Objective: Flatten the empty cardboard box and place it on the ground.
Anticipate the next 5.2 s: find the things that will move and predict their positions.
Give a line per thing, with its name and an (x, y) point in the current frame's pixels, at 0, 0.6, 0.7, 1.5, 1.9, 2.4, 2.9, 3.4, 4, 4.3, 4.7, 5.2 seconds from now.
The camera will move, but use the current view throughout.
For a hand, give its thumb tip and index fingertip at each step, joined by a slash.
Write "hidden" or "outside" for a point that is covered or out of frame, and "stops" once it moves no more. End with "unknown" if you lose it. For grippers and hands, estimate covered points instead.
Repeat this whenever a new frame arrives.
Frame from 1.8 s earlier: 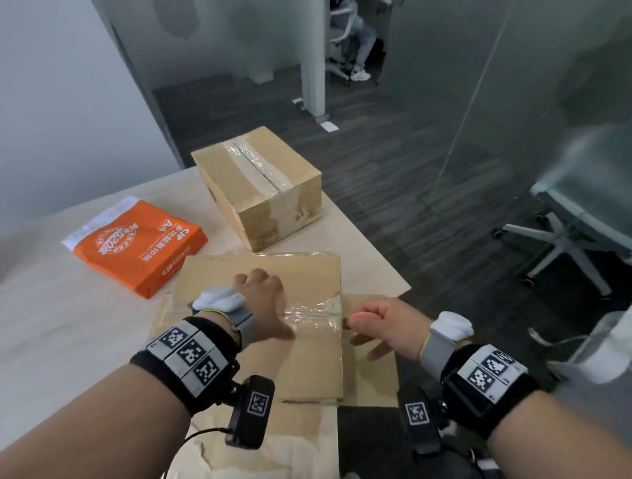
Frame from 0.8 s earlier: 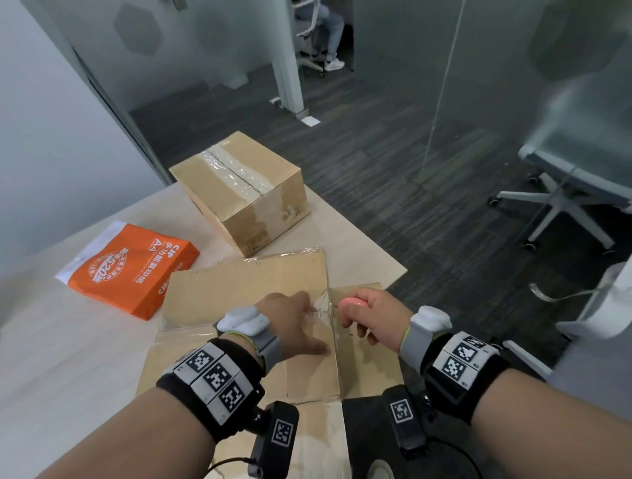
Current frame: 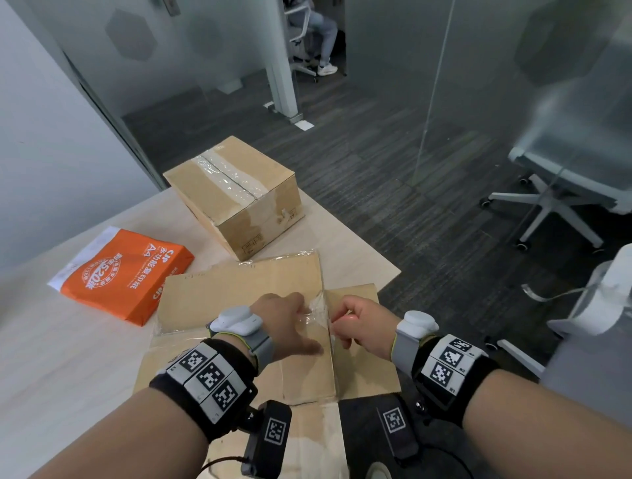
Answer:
PICO cardboard box with loose flaps: (252, 324) (274, 334) (281, 336) (280, 339) (280, 341) (265, 332) (265, 332) (262, 335) stops
small pink box cutter: (345, 318) (344, 317) (344, 316) (339, 293) (335, 308) (335, 290) (204, 293) (130, 312) (139, 327) (140, 329) (137, 325) (142, 321)
left hand: (322, 347)/(302, 317) (298, 325)/(318, 269) (296, 323)/(325, 271) (303, 320)/(316, 287) (308, 318)/(317, 287) (269, 297)/(270, 285) (195, 279)/(201, 324) (134, 310)/(140, 309) (139, 329)/(142, 329) (140, 331)/(141, 331) (136, 330)/(141, 326) (144, 322)/(152, 319)
right hand: (338, 327)/(335, 325) (335, 312)/(336, 310) (335, 310)/(336, 308) (332, 293)/(329, 291) (330, 313)/(330, 311) (333, 286)/(327, 284) (202, 285)/(205, 282) (158, 344)/(178, 326) (143, 372)/(179, 345) (141, 371)/(189, 348) (147, 369)/(179, 348) (148, 367)/(184, 347)

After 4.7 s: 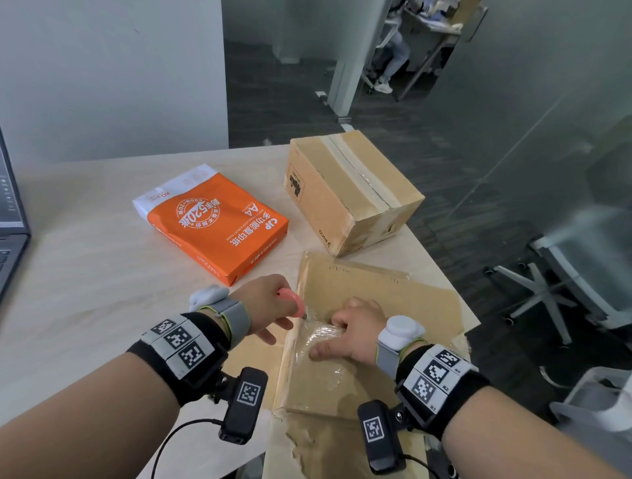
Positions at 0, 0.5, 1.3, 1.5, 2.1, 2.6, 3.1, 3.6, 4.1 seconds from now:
small pink box cutter: (293, 301) (304, 299) (300, 301) (298, 304) (308, 301) (301, 275) (300, 279) (300, 297) (308, 300)
left hand: (295, 306)/(293, 302) (309, 302)/(313, 301) (303, 304)/(308, 302) (305, 310)/(307, 306) (319, 301)/(299, 292) (315, 280)/(312, 269) (313, 286)/(305, 271) (311, 299)/(301, 291) (314, 302)/(322, 296)

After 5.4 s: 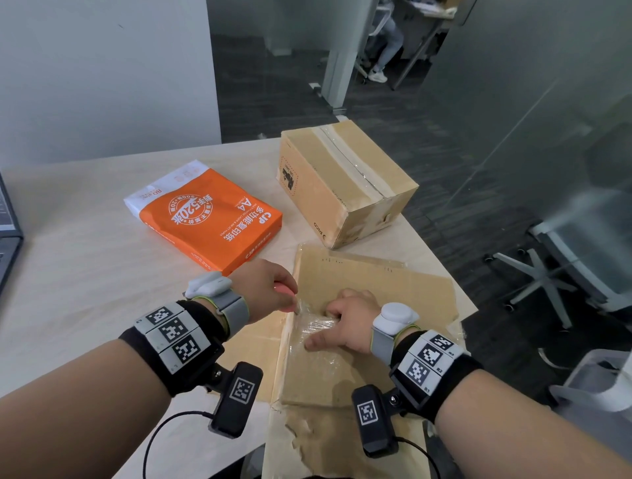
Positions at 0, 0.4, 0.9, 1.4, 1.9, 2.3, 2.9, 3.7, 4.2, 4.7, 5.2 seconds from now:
PICO cardboard box with loose flaps: (357, 337) (358, 336) (356, 335) (356, 335) (346, 342) (350, 339) (348, 339) (345, 343) (344, 348) (354, 346) (379, 349)
small pink box cutter: (286, 293) (278, 300) (276, 304) (266, 302) (265, 303) (264, 297) (274, 305) (205, 328) (190, 335) (178, 338) hidden
left hand: (296, 300)/(297, 292) (291, 304)/(285, 300) (289, 309)/(284, 304) (271, 300)/(268, 295) (271, 293)/(266, 289) (272, 286)/(266, 284) (281, 295)/(275, 294) (213, 324)/(203, 322) (196, 330)/(189, 333) (357, 358)/(354, 330) (342, 374)/(332, 328)
right hand: (303, 344)/(338, 333) (304, 344)/(337, 331) (303, 342)/(336, 329) (318, 312)/(327, 308) (322, 335)/(309, 270) (327, 325)/(309, 270) (329, 317)/(298, 267) (332, 319)/(298, 268) (327, 320)/(297, 270) (342, 257)/(348, 245) (410, 327)/(410, 308)

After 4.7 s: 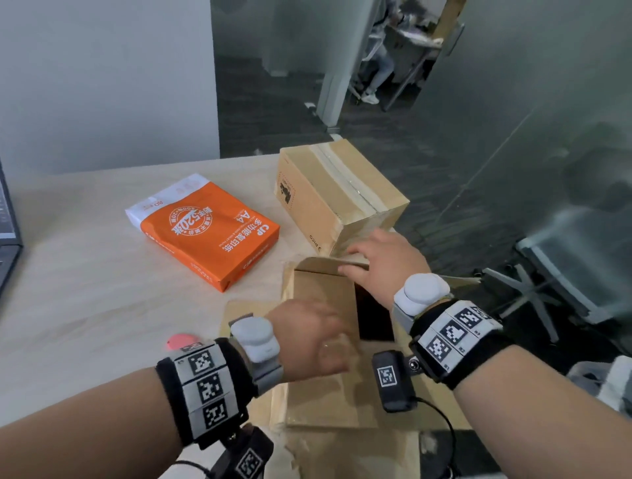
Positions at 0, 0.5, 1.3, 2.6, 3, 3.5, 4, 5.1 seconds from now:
PICO cardboard box with loose flaps: (351, 351) (370, 354) (385, 382) (389, 380) (410, 358) (454, 356) (572, 283) (434, 327)
left hand: (353, 362)/(350, 336) (338, 380)/(329, 335) (344, 360)/(339, 334) (351, 361)/(359, 346) (395, 321)/(375, 298) (481, 303)/(452, 283) (572, 253)/(563, 248) (398, 298)/(378, 273)
right hand: (339, 266)/(344, 255) (403, 333)/(403, 316) (446, 373)/(467, 366) (456, 383)/(458, 378) (540, 370)/(508, 351) (581, 432)/(559, 372) outside (505, 362)/(516, 370)

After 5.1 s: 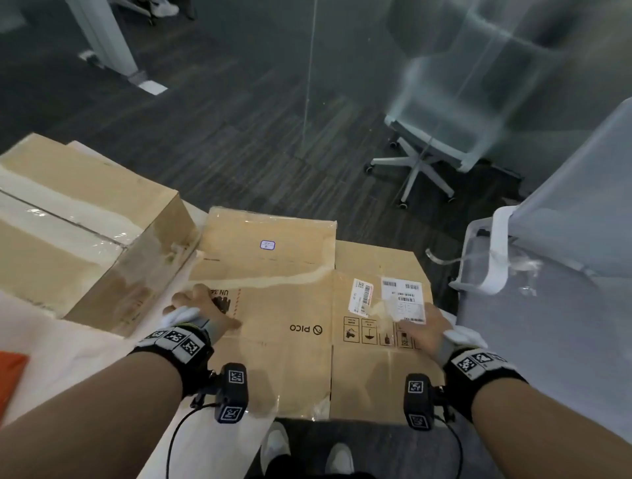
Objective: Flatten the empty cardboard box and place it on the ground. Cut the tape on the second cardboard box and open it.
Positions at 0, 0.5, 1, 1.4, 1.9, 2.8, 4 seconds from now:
PICO cardboard box with loose flaps: (311, 316) (352, 277) (413, 176) (328, 209) stops
taped brown cardboard box: (89, 232) (89, 232) (89, 232) (89, 232) (89, 232) (50, 240) (100, 319)
left hand: (245, 324)/(209, 302) (279, 250)/(238, 240) (352, 139)/(328, 101) (344, 176)/(332, 161) (174, 211)/(171, 209) outside (69, 274)/(69, 282)
right hand: (389, 321)/(407, 312) (430, 271)/(448, 266) (481, 200)/(490, 197) (425, 197)/(423, 199) (259, 198)/(248, 187) (50, 309)/(47, 264) (50, 299)/(49, 283)

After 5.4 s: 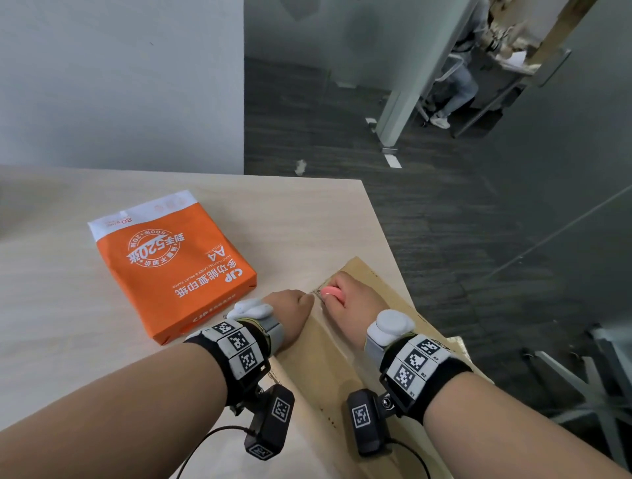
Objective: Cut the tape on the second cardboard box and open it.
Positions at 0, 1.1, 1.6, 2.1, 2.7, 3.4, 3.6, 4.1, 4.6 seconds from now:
taped brown cardboard box: (346, 365) (352, 369) (368, 379) (388, 391) (413, 406) stops
small pink box cutter: (332, 293) (352, 320) (399, 368) (470, 443) outside (484, 437) (467, 420) stops
left hand: (305, 290)/(304, 305) (302, 287)/(302, 305) (303, 288)/(299, 302) (338, 318)/(357, 296) outside/(451, 434) outside/(426, 417) outside/(429, 422) outside/(430, 426) outside/(431, 426)
right hand: (327, 291)/(327, 293) (351, 317)/(351, 322) (401, 369)/(398, 374) (464, 438)/(470, 445) outside (483, 443)/(489, 451) (466, 423)/(469, 435) (462, 420)/(475, 441) (460, 423)/(473, 443)

